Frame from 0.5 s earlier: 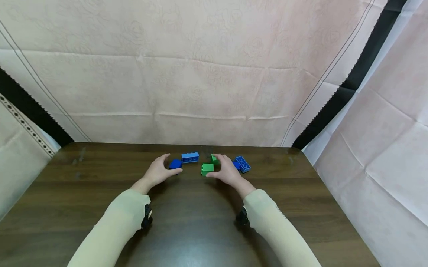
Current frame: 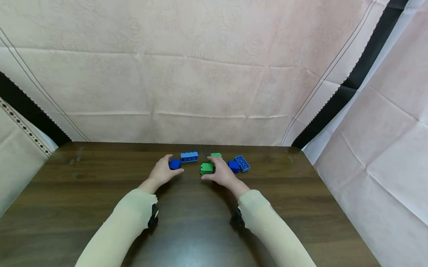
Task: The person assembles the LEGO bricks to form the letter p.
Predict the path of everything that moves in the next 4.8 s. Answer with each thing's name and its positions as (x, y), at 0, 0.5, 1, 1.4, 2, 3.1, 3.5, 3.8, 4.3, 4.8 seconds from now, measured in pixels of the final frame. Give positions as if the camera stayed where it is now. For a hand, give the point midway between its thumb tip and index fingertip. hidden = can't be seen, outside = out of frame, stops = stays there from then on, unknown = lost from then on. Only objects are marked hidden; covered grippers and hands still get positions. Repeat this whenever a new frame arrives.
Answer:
dark blue square brick: (175, 164) (174, 167) (175, 171) (175, 176) (182, 182) (193, 186) (195, 187) (197, 190) (197, 191) (198, 193)
green square brick: (207, 168) (206, 169) (206, 170) (207, 172) (211, 176) (221, 177) (222, 178) (220, 178) (215, 178) (207, 181)
left hand: (175, 161) (174, 166) (174, 172) (175, 176) (181, 183) (193, 186) (195, 188) (196, 190) stops
right hand: (203, 167) (201, 169) (202, 169) (204, 171) (210, 176) (220, 176) (220, 178) (218, 178) (212, 178) (204, 180)

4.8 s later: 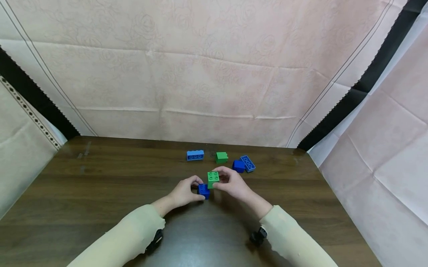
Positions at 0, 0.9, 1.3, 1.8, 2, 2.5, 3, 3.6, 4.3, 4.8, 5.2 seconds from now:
dark blue square brick: (204, 191) (202, 196) (203, 198) stops
green square brick: (213, 179) (206, 185) (205, 187) stops
right hand: (211, 178) (204, 185) (203, 186) (202, 187) (201, 188) (201, 189) (202, 185) (201, 186) (205, 182) (235, 162) (250, 159)

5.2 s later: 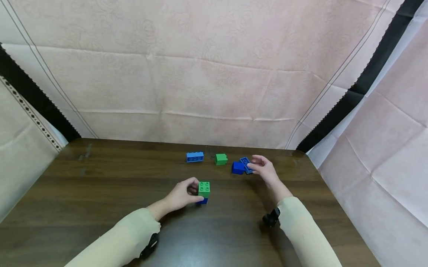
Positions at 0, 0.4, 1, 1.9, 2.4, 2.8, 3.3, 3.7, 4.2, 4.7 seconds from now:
light blue long brick: (246, 165) (246, 165) (247, 164) (255, 162) (250, 159) (241, 161) (231, 164) (227, 165) (229, 169) (220, 173)
right hand: (249, 160) (251, 164) (247, 168) (256, 164) (252, 160) (242, 158) (231, 160) (228, 162) (224, 162) (212, 172)

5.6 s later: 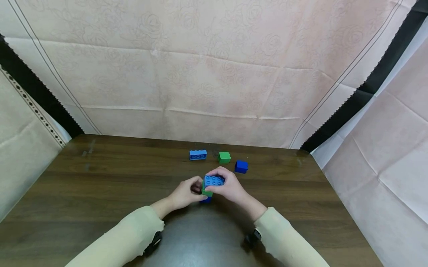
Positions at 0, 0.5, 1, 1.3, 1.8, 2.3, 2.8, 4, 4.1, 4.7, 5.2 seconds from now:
right hand: (205, 181) (208, 181) (208, 182) (207, 181) (207, 182) (206, 183) (207, 182) (241, 158) (244, 157) (242, 163) (240, 166)

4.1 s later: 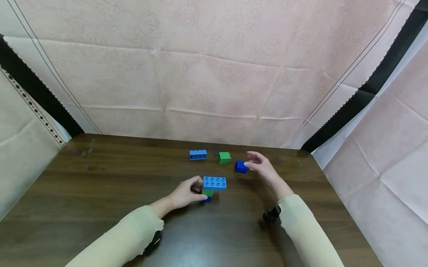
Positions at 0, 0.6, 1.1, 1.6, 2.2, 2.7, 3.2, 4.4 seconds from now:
dark blue square brick: (241, 167) (241, 167) (241, 166) (242, 167) (245, 163) (242, 162) (241, 163) (216, 173)
right hand: (244, 157) (242, 164) (240, 166) (241, 167) (243, 162) (240, 161) (238, 160) (211, 173)

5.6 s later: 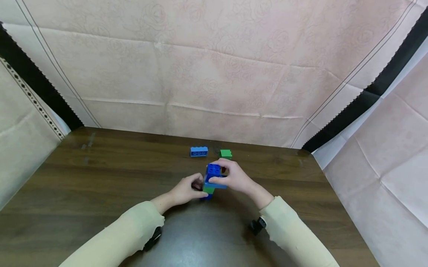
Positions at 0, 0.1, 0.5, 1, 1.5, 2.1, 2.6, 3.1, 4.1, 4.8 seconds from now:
right hand: (207, 173) (207, 173) (207, 174) (207, 176) (207, 175) (209, 173) (232, 149) (230, 150) (223, 156) (224, 157)

